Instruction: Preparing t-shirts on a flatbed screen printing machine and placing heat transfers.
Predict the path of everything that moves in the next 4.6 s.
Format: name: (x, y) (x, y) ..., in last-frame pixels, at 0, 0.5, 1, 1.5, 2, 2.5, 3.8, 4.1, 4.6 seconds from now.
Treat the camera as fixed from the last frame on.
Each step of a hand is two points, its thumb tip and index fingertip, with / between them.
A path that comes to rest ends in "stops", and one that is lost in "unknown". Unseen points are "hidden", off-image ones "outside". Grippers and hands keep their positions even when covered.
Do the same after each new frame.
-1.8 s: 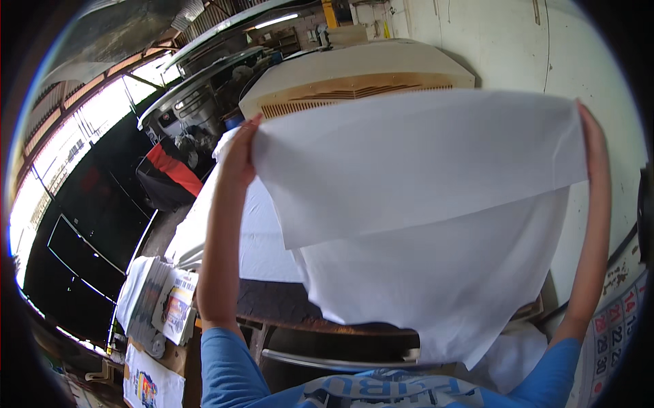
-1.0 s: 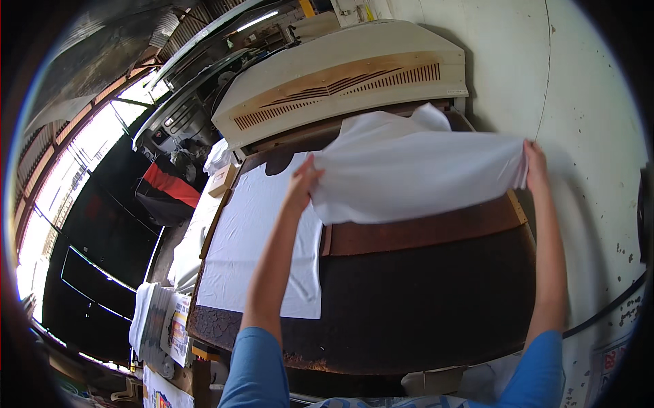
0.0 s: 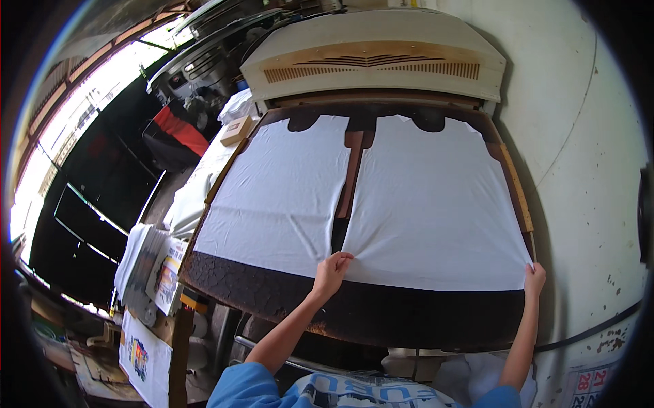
printed heat transfer sheet: (170, 273) (170, 273) (170, 273) (167, 277) (175, 276) (168, 276) (156, 212) (162, 219) (197, 145)
left hand: (347, 259)/(349, 257) (312, 281)/(313, 274) (177, 320)/(176, 315) (177, 305)/(169, 299) (184, 305)/(186, 299) (173, 298)/(174, 295) (122, 199)/(124, 199) (128, 195)/(131, 195) (154, 152)/(156, 154)
right hand: (529, 265)/(532, 271) (530, 264)/(534, 260) (368, 284)/(366, 275) (290, 257)/(284, 249) (222, 254)/(217, 248) (197, 263)/(195, 261) (190, 242)/(200, 236) (192, 243)/(200, 239) (217, 153)/(231, 130)

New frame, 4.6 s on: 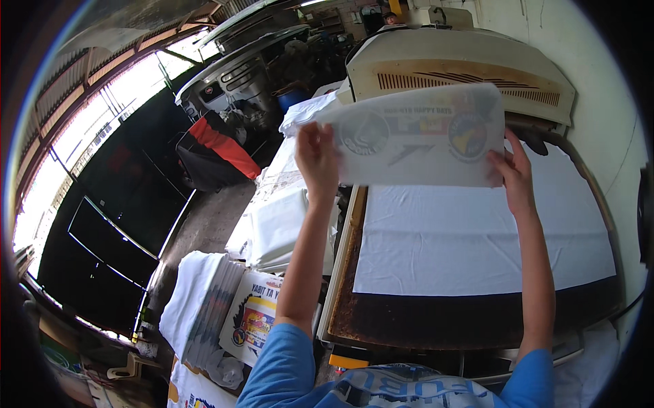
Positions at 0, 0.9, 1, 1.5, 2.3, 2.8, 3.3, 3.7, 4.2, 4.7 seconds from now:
printed heat transfer sheet: (414, 138) (443, 193) (441, 192) stops
printed heat transfer sheet: (255, 319) (255, 319) (255, 319) (255, 319) (271, 321) (248, 293) (375, 319) (547, 306) (565, 284) (581, 208)
left hand: (331, 131)/(329, 137) (401, 226)/(399, 216) (400, 226)/(398, 217) (403, 222)/(401, 215) (291, 350)/(285, 345) (245, 318)/(246, 319) (346, 364)/(347, 353) (524, 347)/(524, 339) (527, 328)/(530, 304) (560, 231)/(559, 212)
right hand: (492, 156)/(497, 133) (489, 221)/(492, 211) (489, 221)/(492, 211) (492, 221)/(496, 214) (515, 273)/(516, 263) (438, 334)/(435, 329) (464, 362)/(416, 353) (573, 340)/(572, 334) (587, 312)/(587, 304) (604, 226)/(603, 221)

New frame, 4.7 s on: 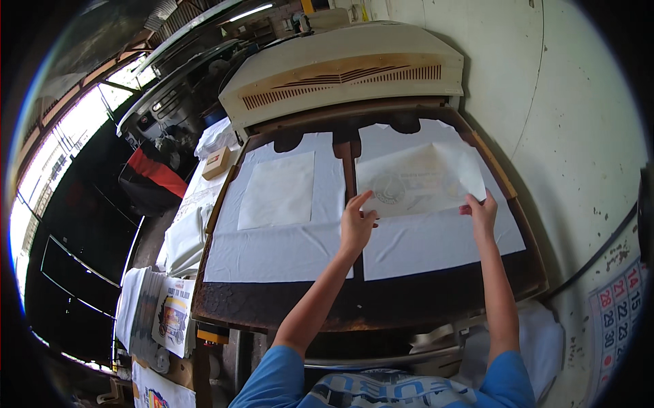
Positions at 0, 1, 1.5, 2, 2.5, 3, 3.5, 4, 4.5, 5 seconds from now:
printed heat transfer sheet: (421, 181) (429, 146) (430, 169) (427, 169) (428, 169) (423, 165) stops
dark sliding heat press tray with metal handle: (347, 204) (347, 204) (347, 204) (347, 204) (347, 204) (347, 204) (347, 204) (351, 210) (349, 191) (349, 165)
left hand: (374, 213)/(372, 193) (396, 194)/(389, 184) (394, 205)/(387, 199) (393, 207)/(388, 202) (401, 213)/(392, 202) (391, 245)/(390, 227) (306, 340)/(307, 332) (306, 347)/(306, 344) (305, 323)/(305, 321) (303, 269)/(303, 267)
right hand: (471, 196)/(470, 190) (476, 186)/(470, 183) (472, 193)/(470, 189) (469, 192)/(467, 187) (473, 196)/(471, 193) (474, 207)/(473, 196) (398, 323)/(393, 318) (370, 350)/(373, 351) (367, 326)/(372, 328) (364, 270)/(368, 273)

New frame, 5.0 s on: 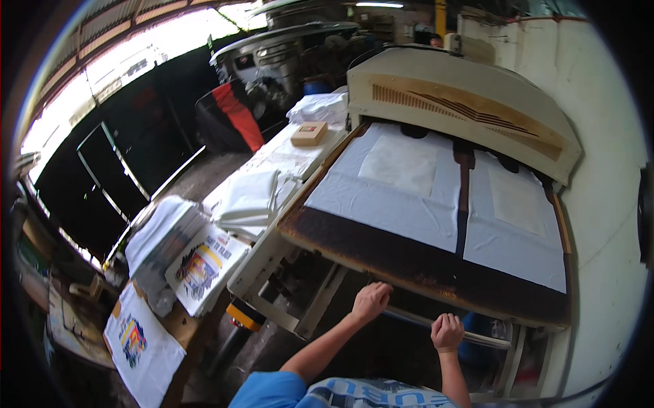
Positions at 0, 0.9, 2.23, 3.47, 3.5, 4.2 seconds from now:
dark sliding heat press tray with metal handle: (463, 209) (465, 173) (434, 152) (427, 154) (427, 154) hidden
left hand: (384, 294)/(386, 291) (244, 331)/(245, 334) (237, 349)/(240, 355) (232, 340)/(241, 352) (233, 339)/(241, 351) (233, 335)/(232, 348)
right hand: (440, 318)/(441, 323) (408, 216)/(416, 220) (424, 157)/(433, 162) (434, 153)/(438, 151) (434, 153)/(439, 151) (387, 168)/(388, 158)

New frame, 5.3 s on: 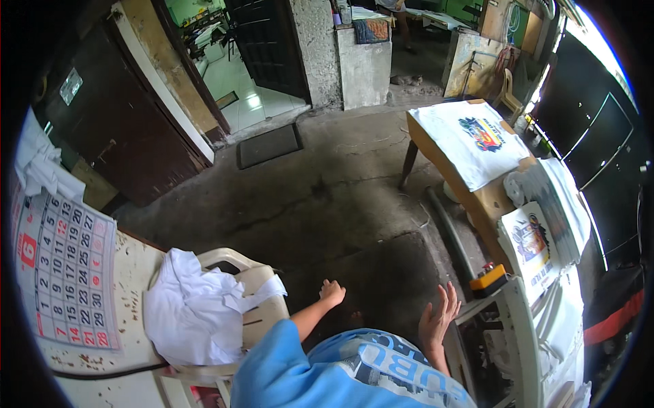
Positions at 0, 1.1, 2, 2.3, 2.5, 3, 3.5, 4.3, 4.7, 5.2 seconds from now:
left hand: (345, 287)/(337, 284) (353, 150)/(350, 153) (365, 194)/(368, 199) (365, 194)/(368, 200) (367, 196)/(370, 201) (376, 205)/(381, 213) (382, 208)/(390, 217) (387, 204)/(397, 214) (392, 211)/(402, 219) (425, 235)/(431, 241)
right hand: (433, 306)/(443, 287) (359, 143)/(361, 143) (368, 219)/(372, 222) (374, 230)/(378, 234) (371, 229)/(374, 232) (375, 225)/(376, 232) (384, 210)/(383, 214) (384, 206)/(384, 210) (389, 210)/(391, 214) (419, 236)/(415, 241)

